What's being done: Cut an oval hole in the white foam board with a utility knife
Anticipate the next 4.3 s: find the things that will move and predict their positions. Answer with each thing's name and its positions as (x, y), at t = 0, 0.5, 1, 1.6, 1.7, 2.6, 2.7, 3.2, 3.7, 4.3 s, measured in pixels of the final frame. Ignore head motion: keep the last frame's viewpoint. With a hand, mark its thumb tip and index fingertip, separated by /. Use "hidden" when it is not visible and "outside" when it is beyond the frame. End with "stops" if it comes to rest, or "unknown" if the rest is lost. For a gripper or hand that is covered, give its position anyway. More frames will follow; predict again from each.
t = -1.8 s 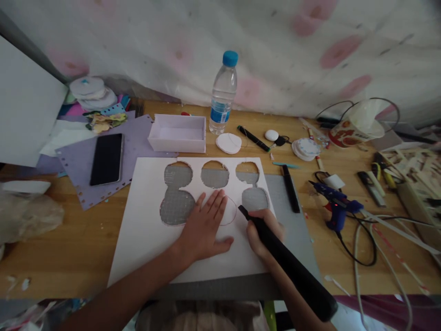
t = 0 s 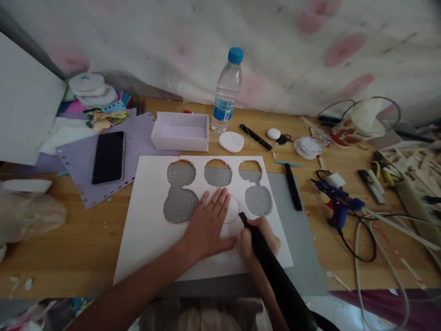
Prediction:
black utility knife: (269, 262) (276, 265) (283, 249) (292, 232) (285, 220) (269, 207) (260, 196) (265, 199) (284, 223) (276, 231)

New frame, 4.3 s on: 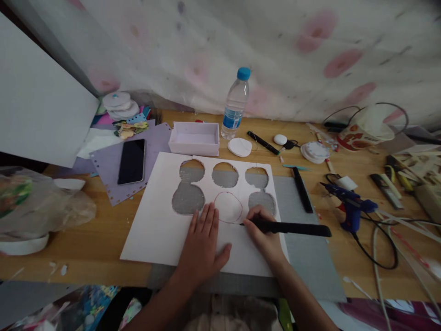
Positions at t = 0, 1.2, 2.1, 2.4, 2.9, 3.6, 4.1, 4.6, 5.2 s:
black utility knife: (287, 227) (285, 250) (261, 249) (259, 247) (262, 263) (268, 248) (281, 251) (258, 254) (247, 257)
left hand: (227, 244)/(220, 211) (218, 238)/(220, 214) (219, 239)/(210, 208) stops
right hand: (244, 218)/(250, 222) (242, 227)/(243, 227) (233, 232)/(230, 226) (232, 231)/(228, 226) (230, 232)/(228, 239) (234, 233)/(240, 239) (246, 232)/(243, 234) (230, 230)/(230, 226) (224, 231)/(221, 233)

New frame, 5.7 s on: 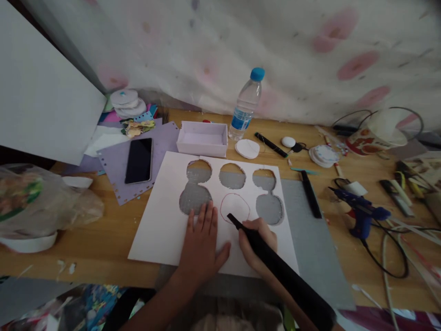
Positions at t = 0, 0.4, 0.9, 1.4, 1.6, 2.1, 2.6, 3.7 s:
black utility knife: (273, 262) (254, 253) (253, 262) (264, 243) (259, 239) (248, 240) (293, 262) (287, 233)
left hand: (227, 241)/(217, 210) (225, 241)/(217, 210) (226, 242)/(217, 210) (226, 240)/(218, 209) (226, 240)/(218, 209) (226, 241)/(217, 210) (221, 240)/(222, 219) (233, 238)/(233, 233)
right hand: (240, 232)/(242, 230) (231, 225)/(231, 224) (229, 235)/(229, 241) (236, 217)/(239, 218) (233, 216)/(237, 217) (230, 217)/(232, 222) (256, 225)/(262, 224) (276, 232)/(266, 226)

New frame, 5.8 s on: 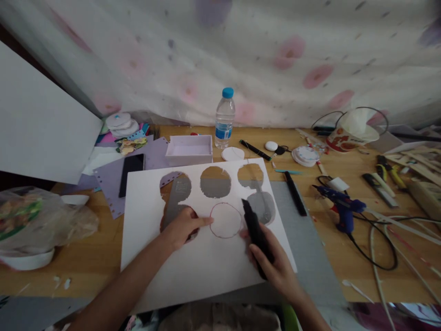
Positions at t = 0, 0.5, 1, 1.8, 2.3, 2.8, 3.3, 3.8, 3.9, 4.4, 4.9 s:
white foam board with oval holes: (203, 228) (199, 229) (194, 229) (198, 240) (200, 241) (200, 229) (224, 150) (207, 232) (207, 234) (207, 234) (203, 236)
black utility knife: (256, 235) (281, 211) (289, 217) (289, 217) (289, 217) (289, 217) (289, 217) (289, 217) (289, 217) (289, 217) (285, 208)
right hand: (255, 244)/(254, 220) (274, 221)/(272, 208) (234, 238)/(234, 245) (231, 226)/(245, 240) (231, 220)/(232, 221) (231, 217)/(245, 228) (261, 196)/(274, 201) (244, 220)/(234, 221) (243, 222)/(232, 222) (290, 259)/(269, 251) (286, 216)/(290, 203)

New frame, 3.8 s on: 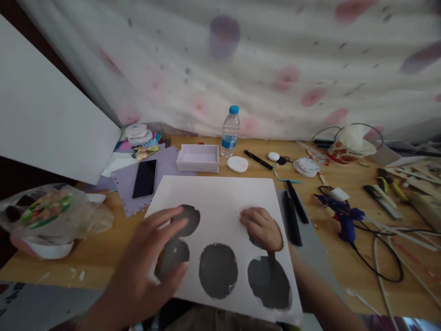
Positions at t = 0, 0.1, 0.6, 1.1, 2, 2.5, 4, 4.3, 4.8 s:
black utility knife: (291, 219) (291, 219) (291, 219) (286, 211) (251, 215) (243, 207) (265, 222) (267, 236) (258, 231)
right hand: (248, 223)/(239, 224) (247, 225)/(236, 225) (294, 265)/(273, 255) (289, 222)/(293, 210) (267, 231)/(256, 216) (268, 224)/(254, 214) (281, 245)/(269, 222) (287, 259)/(270, 231) (278, 252)/(261, 228)

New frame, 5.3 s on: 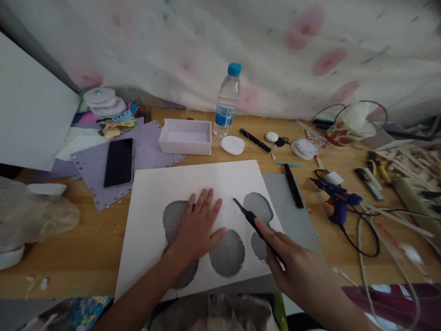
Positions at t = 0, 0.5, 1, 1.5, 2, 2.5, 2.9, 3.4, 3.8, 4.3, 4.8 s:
black utility knife: (260, 233) (261, 239) (259, 247) (260, 250) (283, 251) (252, 248) (252, 253) (256, 249) (258, 242) (257, 237) (262, 231)
left hand: (225, 228)/(222, 200) (225, 228)/(221, 200) (228, 230)/(224, 202) (228, 230)/(224, 203) (213, 245)/(208, 198) stops
right hand: (273, 246)/(255, 218) (271, 255)/(256, 222) (268, 265)/(259, 231) (266, 269)/(257, 236) (294, 268)/(279, 236) (265, 261)/(246, 238) (270, 266)/(246, 242) (279, 259)/(250, 239) (284, 252)/(250, 234) (293, 245)/(252, 232) (289, 232)/(254, 228)

